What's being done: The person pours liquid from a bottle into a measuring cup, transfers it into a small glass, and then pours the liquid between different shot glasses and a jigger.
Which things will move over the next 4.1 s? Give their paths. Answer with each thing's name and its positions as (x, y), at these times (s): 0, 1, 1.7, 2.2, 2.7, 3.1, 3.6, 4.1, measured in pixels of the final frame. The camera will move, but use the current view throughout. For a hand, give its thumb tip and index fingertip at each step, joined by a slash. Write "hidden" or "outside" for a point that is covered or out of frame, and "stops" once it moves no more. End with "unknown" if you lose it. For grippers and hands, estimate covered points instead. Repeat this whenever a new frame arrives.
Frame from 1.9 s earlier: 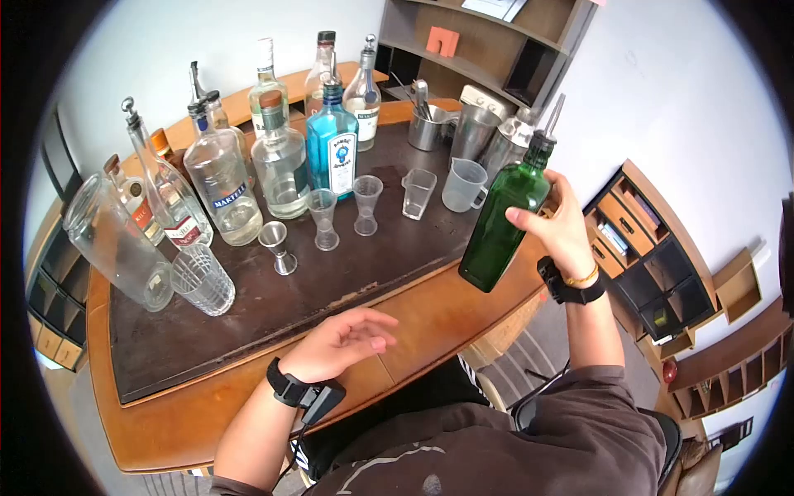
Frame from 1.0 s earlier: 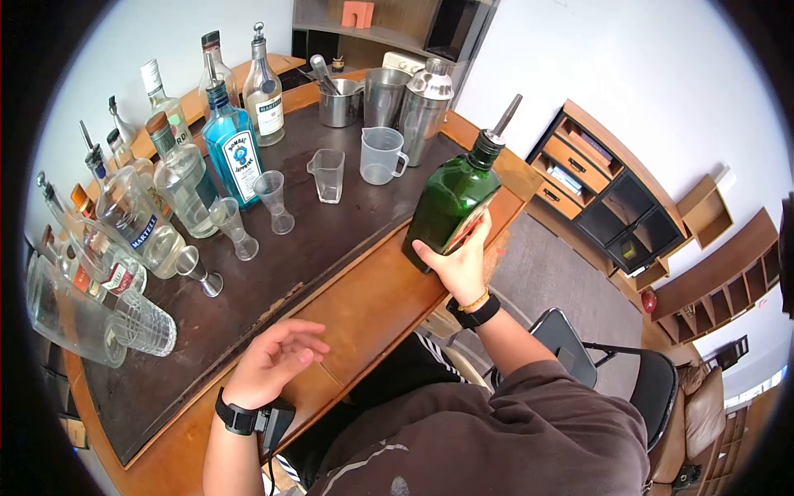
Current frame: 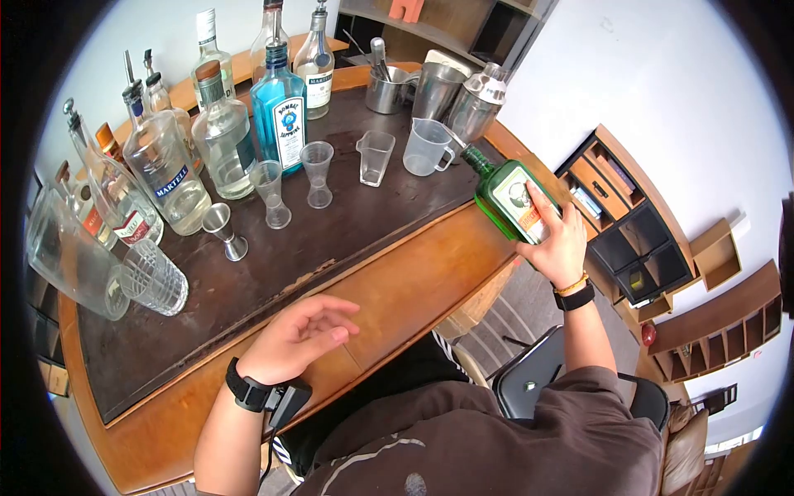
green Jägermeister bottle: (517, 202) (532, 180) (529, 175) stops
right hand: (524, 244)/(533, 185) (553, 215)/(536, 161) (556, 208)/(531, 156) stops

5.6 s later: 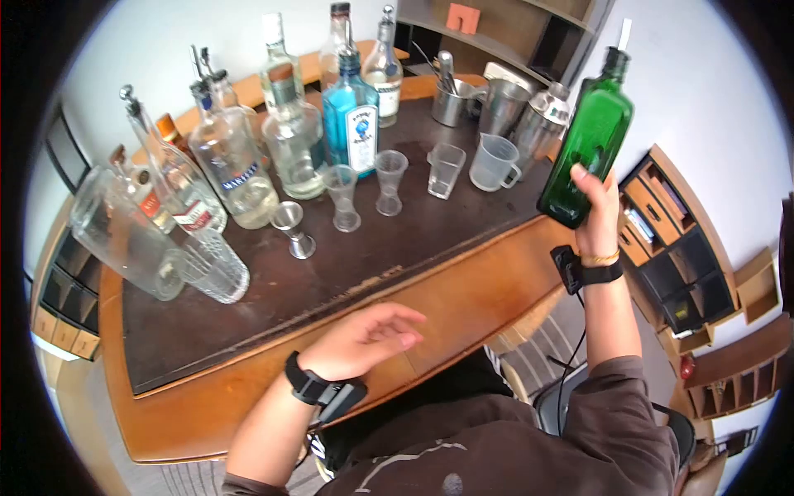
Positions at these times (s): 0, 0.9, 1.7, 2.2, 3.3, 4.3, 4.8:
green Jägermeister bottle: (588, 146) (441, 81) (429, 94) (430, 98) (412, 109) stops
right hand: (573, 170)/(585, 143) (415, 92)/(465, 81) (408, 101)/(452, 92) (412, 103)/(457, 85) (398, 115)/(436, 73) (490, 97)/(509, 83) (508, 174)/(516, 174)

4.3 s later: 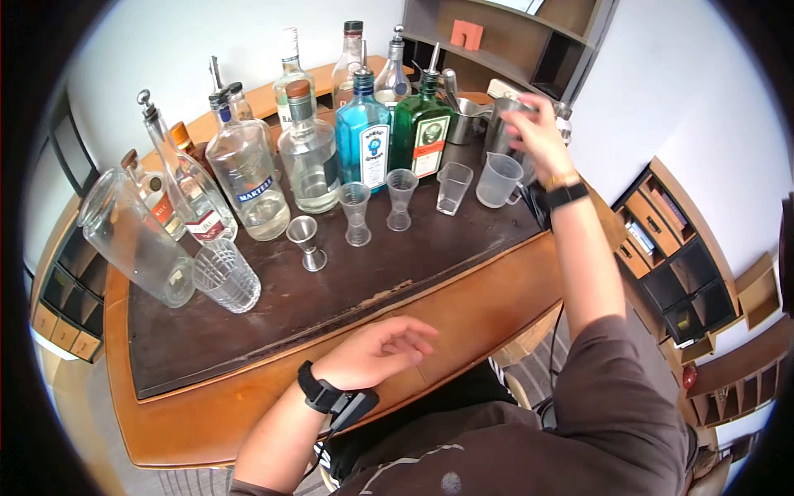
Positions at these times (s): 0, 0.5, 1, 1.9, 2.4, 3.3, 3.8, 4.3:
plastic measuring cup with handle: (499, 181) (499, 180) (509, 181) (502, 164) (494, 166) (490, 155) (489, 149) (486, 149)
right hand: (497, 118)/(515, 103) (513, 191)/(520, 191) (534, 171)/(534, 170) (521, 138)/(528, 140) (510, 141)/(529, 140) (501, 126)/(525, 117) (498, 121)/(522, 110) (490, 120)/(514, 105)

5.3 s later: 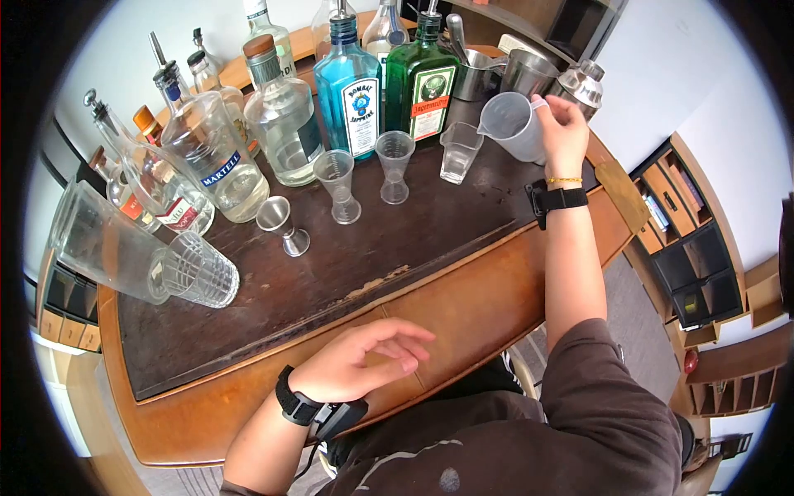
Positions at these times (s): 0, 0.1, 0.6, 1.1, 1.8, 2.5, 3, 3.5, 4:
plastic measuring cup with handle: (515, 126) (513, 128) (502, 141) (510, 145) (517, 143) stops
small square glass: (459, 153) (459, 153) (459, 153) (459, 153) (459, 153) (457, 140) (447, 103) (441, 116) (436, 122)
right hand: (535, 97)/(547, 98) (536, 106)/(536, 109) (525, 135)/(523, 129) (532, 153)/(538, 134) (537, 153)/(549, 149) (447, 157)/(464, 140) (441, 118)/(460, 77) (440, 137)/(456, 93) (435, 144)/(440, 99)

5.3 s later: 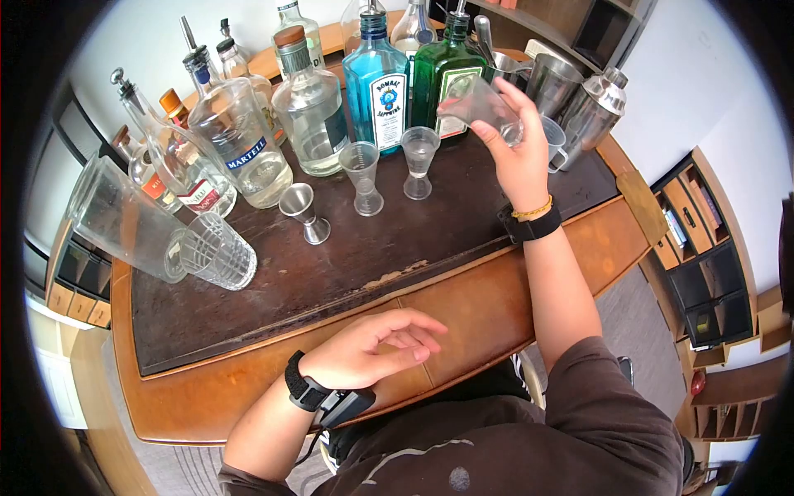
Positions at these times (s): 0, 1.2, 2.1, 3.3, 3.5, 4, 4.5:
small square glass: (481, 109) (477, 144) stops
clear plastic jigger: (418, 164) (418, 164) (411, 137) (393, 139) stops
right hand: (473, 125)/(492, 85) (454, 155)/(477, 105) (401, 151)/(406, 126) (399, 162)/(388, 114) stops

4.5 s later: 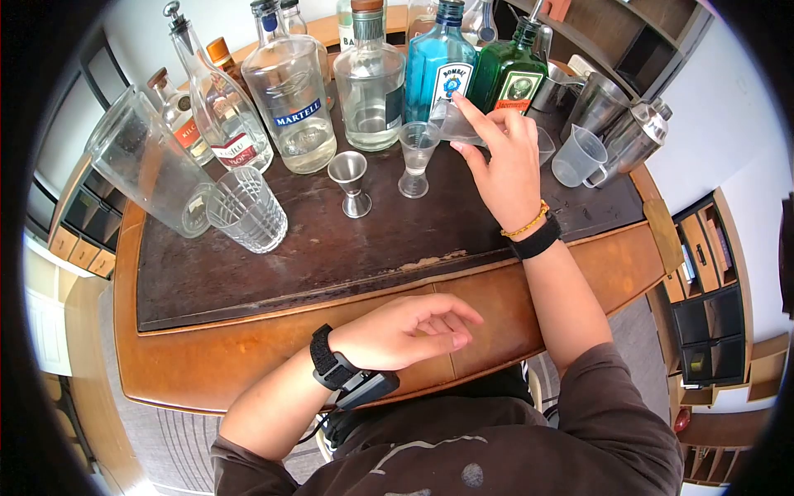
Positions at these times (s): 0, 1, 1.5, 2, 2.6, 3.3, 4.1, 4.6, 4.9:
clear plastic jigger: (464, 124) (465, 123) (463, 123) (475, 122) (475, 156) (483, 151) stops
clear plastic jigger: (416, 160) (416, 160) (416, 160) (416, 160) (416, 160) (416, 160) (405, 146) (382, 140) (381, 143)
right hand: (460, 146)/(458, 100) (468, 140)/(454, 98) (470, 136)/(447, 100) (463, 144)/(484, 112) (462, 162)/(489, 125) (465, 151)/(492, 97) (393, 162)/(408, 130) (385, 164)/(378, 119) (386, 167)/(372, 124)

